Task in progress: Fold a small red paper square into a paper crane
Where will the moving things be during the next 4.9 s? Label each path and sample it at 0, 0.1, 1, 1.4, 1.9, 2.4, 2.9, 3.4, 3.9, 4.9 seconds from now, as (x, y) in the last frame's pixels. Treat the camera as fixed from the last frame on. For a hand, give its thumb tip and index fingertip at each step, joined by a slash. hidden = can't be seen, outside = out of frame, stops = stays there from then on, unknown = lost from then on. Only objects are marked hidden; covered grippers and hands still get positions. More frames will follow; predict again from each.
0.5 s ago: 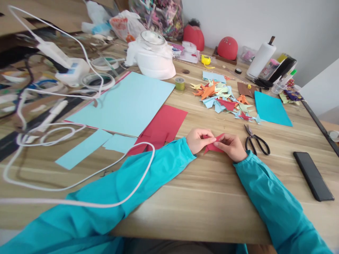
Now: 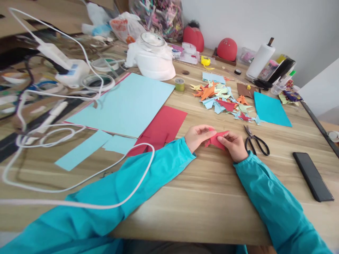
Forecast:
red folded paper crane: (217, 140) (219, 137) (212, 126) (213, 128) (211, 131) (211, 130) (214, 131) stops
black scissors: (254, 140) (254, 140) (254, 140) (248, 138) (234, 157) (231, 167) stops
left hand: (217, 133)/(217, 132) (221, 140)/(218, 136) (217, 130)/(213, 125) (218, 135)/(213, 124) (217, 137)/(212, 130) (215, 135)/(213, 131) (217, 137)/(216, 133) stops
right hand: (218, 138)/(220, 140) (219, 137)/(220, 139) (239, 136)/(241, 131) (248, 145)/(254, 139) (232, 157)/(227, 150) (226, 164)/(220, 157) (224, 165)/(218, 159) stops

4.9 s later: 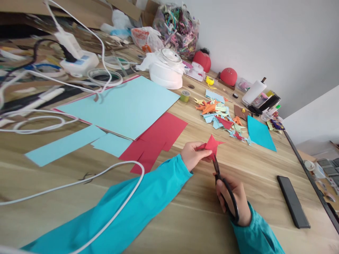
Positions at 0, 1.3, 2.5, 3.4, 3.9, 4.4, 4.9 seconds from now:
red folded paper crane: (212, 146) (212, 145) (212, 144) (212, 144) (212, 145) (208, 140) (211, 147)
black scissors: (222, 185) (223, 185) (222, 185) (222, 185) (222, 185) (226, 184) (237, 159)
left hand: (215, 152)/(214, 150) (215, 148)/(213, 150) (214, 147)/(213, 150) (214, 147)/(213, 150) (214, 148)/(213, 151) (210, 142)/(210, 143) (216, 151)/(212, 147)
right hand: (217, 180)/(211, 175) (216, 182)/(212, 175) (213, 183)/(212, 175) (215, 182)/(212, 177) (215, 182)/(211, 178) (217, 181)/(215, 174) (237, 167)/(236, 158)

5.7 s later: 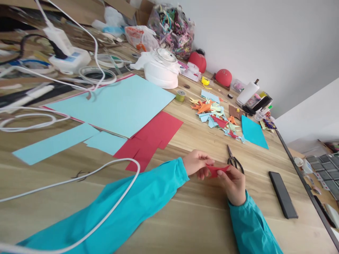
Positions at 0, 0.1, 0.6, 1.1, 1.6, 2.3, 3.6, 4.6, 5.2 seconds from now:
red folded paper crane: (216, 171) (215, 175) (215, 159) (218, 162) (220, 162) (220, 160) (217, 167) stops
left hand: (219, 161)/(213, 165) (216, 151)/(212, 164) (216, 158)/(210, 156) (220, 164)/(215, 164) (219, 169)/(217, 159) (217, 164)/(216, 165) (219, 168)/(214, 168) (213, 166)/(211, 166) (214, 165)/(210, 165)
right hand: (219, 172)/(216, 171) (216, 172)/(215, 171) (222, 167)/(228, 153) (216, 172)/(217, 164) (219, 170)/(219, 163) (223, 169)/(217, 166) (216, 171)/(216, 168) stops

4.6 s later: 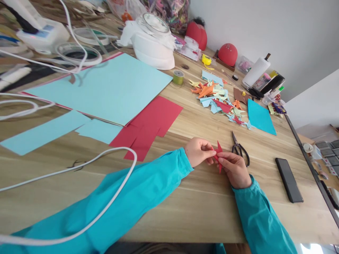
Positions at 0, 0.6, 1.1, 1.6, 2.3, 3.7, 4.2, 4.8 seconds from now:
left hand: (217, 153)/(214, 154) (218, 152)/(214, 152) (221, 155)/(214, 150) (218, 154)/(213, 149) (219, 155)/(213, 149) (219, 159)/(216, 150) (221, 155)/(216, 151) (223, 146)/(218, 146)

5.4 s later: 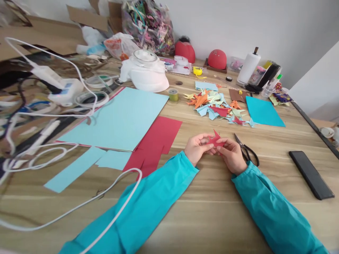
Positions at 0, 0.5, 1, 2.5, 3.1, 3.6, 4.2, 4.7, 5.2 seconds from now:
left hand: (218, 145)/(215, 137) (219, 146)/(214, 140) (216, 141)/(214, 137) (218, 145)/(213, 139) (214, 140)/(214, 136) (217, 146)/(214, 144) (218, 150)/(214, 146) stops

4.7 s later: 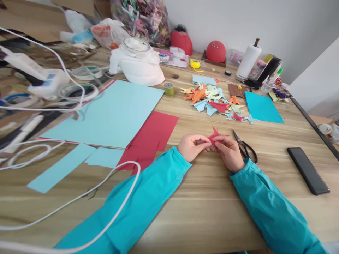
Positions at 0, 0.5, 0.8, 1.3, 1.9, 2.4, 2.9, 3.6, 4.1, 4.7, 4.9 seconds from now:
left hand: (215, 145)/(212, 144) (215, 144)/(213, 144) (215, 143)/(209, 143) (214, 141)/(209, 142) (212, 139)/(207, 141) (212, 138)/(207, 141) (212, 138)/(206, 140) (211, 138)/(203, 139) (214, 145)/(206, 137) (212, 140)/(207, 138) (212, 139)/(207, 137)

